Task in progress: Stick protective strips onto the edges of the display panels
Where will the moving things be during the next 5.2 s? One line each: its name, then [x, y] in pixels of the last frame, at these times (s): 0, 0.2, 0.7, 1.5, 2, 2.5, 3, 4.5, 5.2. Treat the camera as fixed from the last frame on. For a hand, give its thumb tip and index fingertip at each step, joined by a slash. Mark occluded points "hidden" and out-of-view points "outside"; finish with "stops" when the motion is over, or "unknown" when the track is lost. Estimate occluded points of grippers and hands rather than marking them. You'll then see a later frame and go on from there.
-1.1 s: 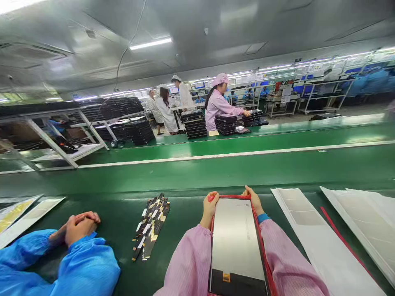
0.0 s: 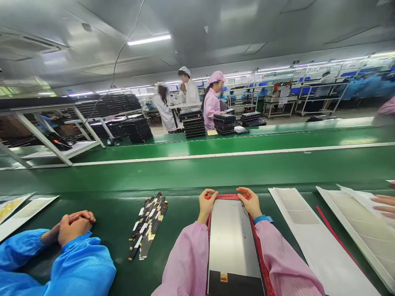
gray protective strip: hidden hidden hidden hidden hidden hidden hidden [314, 222] [316, 212]
left hand: [217, 192]/[215, 193] [215, 194]/[215, 194] [213, 197]/[214, 195] [215, 197]/[216, 195] [215, 199]/[216, 198] [215, 200]/[216, 198] [215, 199]/[216, 198] [317, 227]/[322, 226] [312, 212]/[316, 208]
right hand: [239, 194]/[239, 188] [241, 194]/[238, 189] [274, 199]/[271, 190] [295, 226]/[293, 213] [297, 227]/[295, 215] [301, 233]/[295, 219] [302, 227]/[298, 219] [315, 228]/[308, 218] [311, 230]/[315, 212]

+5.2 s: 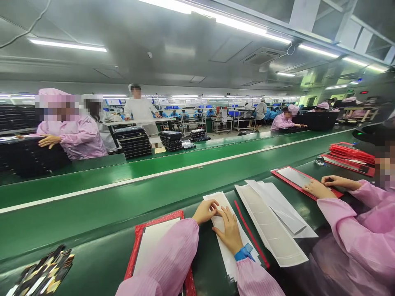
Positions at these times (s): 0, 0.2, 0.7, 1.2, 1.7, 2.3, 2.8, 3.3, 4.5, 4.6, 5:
gray protective strip: [219, 210] [219, 208] [210, 183] [181, 225] [151, 281] outside outside outside outside stops
left hand: [217, 211]/[220, 206] [216, 203]/[218, 200] [204, 189]/[206, 188] [164, 241]/[170, 236] outside outside/[119, 281] outside outside outside stops
right hand: [216, 226]/[218, 210] [219, 221]/[221, 211] [222, 217]/[222, 220] [209, 226]/[190, 238] [163, 285]/[165, 283] outside outside/[156, 291] outside outside stops

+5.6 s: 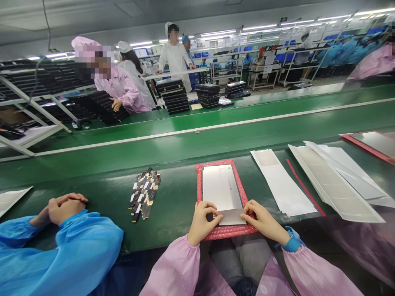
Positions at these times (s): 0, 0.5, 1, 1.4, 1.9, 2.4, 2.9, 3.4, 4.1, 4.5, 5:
left hand: [223, 215]/[220, 217] [223, 215]/[220, 217] [222, 216]/[220, 217] [222, 216]/[219, 219] [223, 217]/[220, 219] [223, 224]/[220, 219] [224, 222]/[221, 215] [224, 220]/[222, 211] [219, 213]/[220, 206] stops
right hand: [244, 214]/[247, 218] [244, 213]/[247, 217] [244, 218]/[247, 217] [244, 218]/[247, 218] [244, 218]/[246, 217] [244, 218]/[246, 217] [246, 220]/[242, 215] [246, 218]/[243, 199] [246, 213]/[246, 193] [241, 212]/[239, 193] [238, 211]/[237, 192]

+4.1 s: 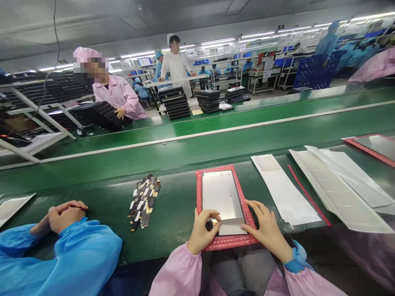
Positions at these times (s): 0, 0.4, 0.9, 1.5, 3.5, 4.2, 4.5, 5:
right hand: [246, 223]/[245, 201] [241, 222]/[239, 202] [237, 220]/[236, 201] [225, 221]/[225, 202] [243, 221]/[243, 197] [228, 221]/[228, 200] [220, 221]/[220, 200] [238, 216]/[235, 204]

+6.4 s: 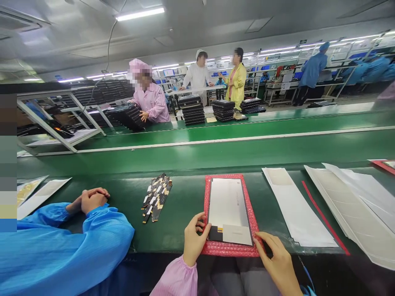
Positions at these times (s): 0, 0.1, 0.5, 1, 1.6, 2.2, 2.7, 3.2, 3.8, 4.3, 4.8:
silver display panel with red bubble wrap: [228, 210] [228, 209] [226, 214] [210, 218] [179, 225] [176, 226] [149, 173] stops
left hand: [209, 224]/[207, 214] [208, 223]/[206, 215] [206, 220]/[206, 215] [191, 224]/[193, 221] [161, 234]/[160, 228] [175, 236]/[173, 230] [226, 245]/[228, 229] [229, 240]/[229, 227] [275, 185]/[277, 179] [277, 192]/[278, 190] [278, 193]/[280, 189]
right hand: [258, 244]/[256, 233] [256, 241]/[255, 231] [251, 234]/[245, 226] [227, 238]/[224, 241] [219, 257]/[215, 234] [240, 249]/[231, 235] [271, 236]/[262, 222] [277, 183]/[279, 174] [274, 183]/[275, 177] stops

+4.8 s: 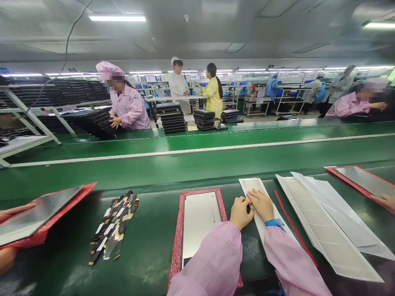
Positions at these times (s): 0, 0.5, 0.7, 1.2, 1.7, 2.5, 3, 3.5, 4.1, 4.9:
gray protective strip: [254, 192] [254, 192] [254, 191] [253, 191] [257, 189] [270, 187] [276, 187] [271, 187] [221, 226] [206, 251]
left hand: [252, 209]/[254, 205] [253, 210]/[253, 206] [253, 210]/[253, 206] [254, 212]/[255, 204] [255, 211]/[255, 200] [256, 211]/[255, 200] [255, 211]/[255, 200] [256, 212]/[254, 201] [222, 222]/[223, 222] [209, 244]/[211, 247]
right hand: [249, 195]/[248, 192] [250, 194]/[249, 194] [250, 194]/[249, 195] [253, 192]/[253, 194] [264, 190]/[262, 189] [279, 189]/[278, 190] [291, 190]/[285, 186] [282, 189]/[277, 187] [233, 231]/[233, 228] [222, 253]/[223, 240]

